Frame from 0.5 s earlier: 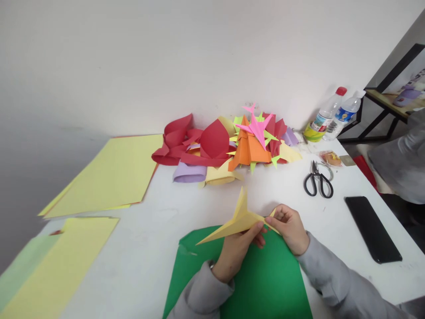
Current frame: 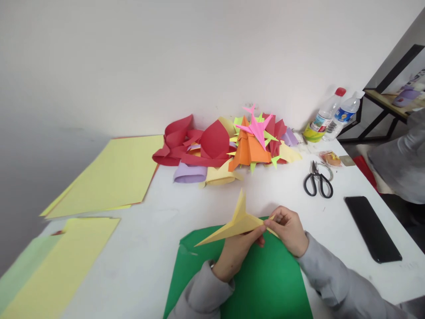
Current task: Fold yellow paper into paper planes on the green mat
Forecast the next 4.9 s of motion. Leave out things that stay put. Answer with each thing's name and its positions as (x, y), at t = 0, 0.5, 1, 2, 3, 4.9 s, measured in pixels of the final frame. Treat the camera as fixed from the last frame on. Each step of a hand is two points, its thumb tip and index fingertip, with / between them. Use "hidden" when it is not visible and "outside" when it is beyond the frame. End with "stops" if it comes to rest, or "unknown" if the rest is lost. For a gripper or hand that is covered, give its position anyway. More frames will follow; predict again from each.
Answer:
yellow paper plane: (239, 223) (237, 222) (238, 224) (239, 223) (240, 223) (262, 283)
left hand: (266, 225)/(261, 239) (264, 224)/(261, 233) (266, 226)/(262, 238) (267, 229)/(262, 240) (268, 230)/(262, 241) (270, 251)/(276, 250)
right hand: (264, 221)/(272, 222) (265, 224)/(266, 218) (262, 227)/(265, 216) (265, 230)/(265, 214) (264, 233)/(263, 215) (270, 242)/(263, 223)

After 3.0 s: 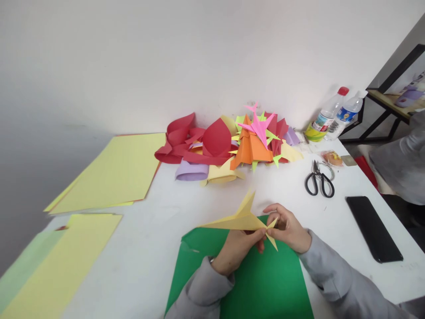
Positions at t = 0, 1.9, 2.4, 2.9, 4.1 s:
yellow paper plane: (242, 221) (263, 281) (259, 275) (245, 239) (242, 243)
left hand: (269, 228)/(263, 239) (271, 249)/(277, 248) (270, 241)/(267, 256) (270, 235)/(266, 251) unknown
right hand: (266, 231)/(265, 214) (272, 240)/(265, 221) (270, 239)/(264, 223) (270, 236)/(263, 221) (266, 241)/(260, 225)

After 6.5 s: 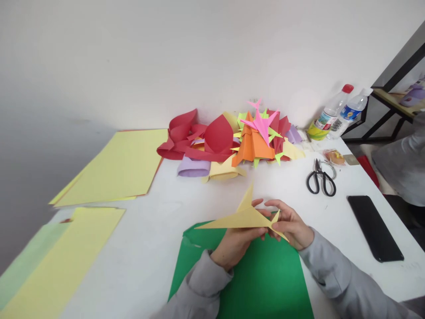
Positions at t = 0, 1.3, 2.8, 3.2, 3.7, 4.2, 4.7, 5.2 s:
yellow paper plane: (243, 218) (239, 212) (238, 207) (234, 213) (234, 212) (237, 211) (239, 212) (236, 216)
left hand: (266, 229)/(263, 202) (262, 217)/(259, 216) (265, 221)/(261, 217) (262, 219)/(257, 217) (263, 219)/(258, 217) (267, 224)/(261, 218) (266, 224)/(262, 220) (266, 225)/(261, 222)
right hand: (271, 227)/(265, 205) (271, 220)/(266, 220) (267, 222)/(267, 225) (267, 223)/(266, 228) (267, 222)/(267, 229) (268, 223)/(271, 230) (270, 224)/(271, 232) (269, 228)/(270, 237)

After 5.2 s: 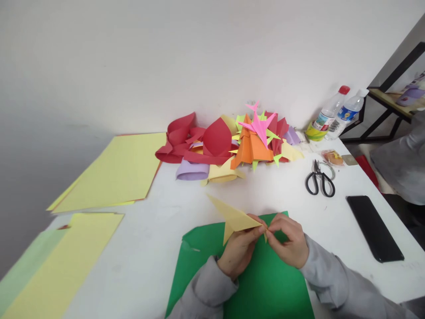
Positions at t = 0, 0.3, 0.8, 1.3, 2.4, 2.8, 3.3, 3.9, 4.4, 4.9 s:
yellow paper plane: (235, 219) (235, 219) (237, 217) (241, 212) (250, 208) (243, 206) (249, 208) (254, 211) (256, 215) (268, 198)
left hand: (265, 228)/(260, 225) (264, 227)/(259, 225) (265, 227)/(260, 224) (266, 225)/(261, 222) (264, 221)/(258, 229) (258, 215)/(254, 221) (263, 219)/(257, 226) (268, 221)/(261, 232) (271, 229)/(259, 236) (264, 224)/(260, 237)
right hand: (268, 230)/(269, 240) (271, 231)/(269, 238) (269, 229)/(271, 240) (268, 228)/(272, 241) (267, 227)/(273, 241) (271, 217)/(275, 236) (266, 223)/(274, 238) (269, 216)/(272, 228) (266, 221)/(267, 231) (273, 210)/(273, 220)

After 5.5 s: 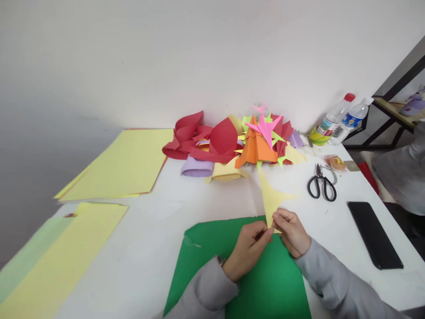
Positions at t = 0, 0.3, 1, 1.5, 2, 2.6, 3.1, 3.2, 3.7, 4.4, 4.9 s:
yellow paper plane: (271, 199) (270, 200) (266, 206) (261, 209) (261, 209) (263, 210) (268, 215) (274, 218) (280, 219) (264, 217) (258, 213)
left hand: (275, 228)/(269, 246) (272, 225)/(269, 247) (270, 224)/(262, 232) (265, 220)/(265, 211) (255, 213)/(261, 226) (263, 218)/(264, 216) (268, 225)/(268, 210) (271, 229)/(274, 213) (270, 229)/(278, 216) (266, 229)/(265, 213) (258, 213)/(254, 216)
right hand: (273, 215)/(273, 226) (272, 215)/(273, 226) (269, 219)/(270, 230) (269, 227)/(271, 237) (281, 232)/(274, 229) (296, 219)/(287, 221) (271, 224)/(274, 211) (273, 221)/(276, 210) (273, 224)/(280, 214) (277, 221)/(270, 219) (286, 212)/(277, 207)

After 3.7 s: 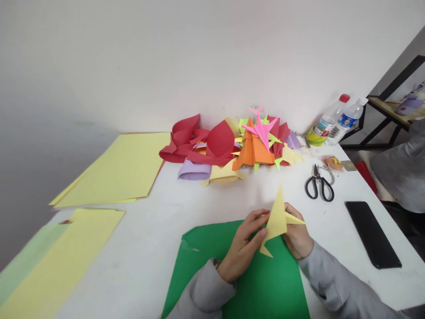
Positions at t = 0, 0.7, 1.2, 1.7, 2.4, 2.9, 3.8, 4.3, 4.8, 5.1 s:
yellow paper plane: (278, 221) (261, 219) (255, 216) (251, 211) (256, 211) (266, 219) (268, 219) (266, 219) (264, 221) (263, 222)
left hand: (267, 231)/(275, 217) (263, 231)/(262, 215) (255, 215)/(251, 218) (250, 211)/(247, 213) (249, 209)/(247, 211) (264, 221)/(265, 224) (249, 220)/(254, 211) (260, 221)/(261, 228) (261, 233)/(262, 236) (256, 234)/(257, 233)
right hand: (271, 225)/(277, 216) (274, 222)/(267, 221) (283, 214)/(274, 209) (271, 219)/(270, 213) (276, 216)/(279, 205) (272, 219)/(278, 220) (269, 217)/(274, 219) (266, 221)/(270, 224) (268, 228)/(269, 230) (271, 232)/(265, 230)

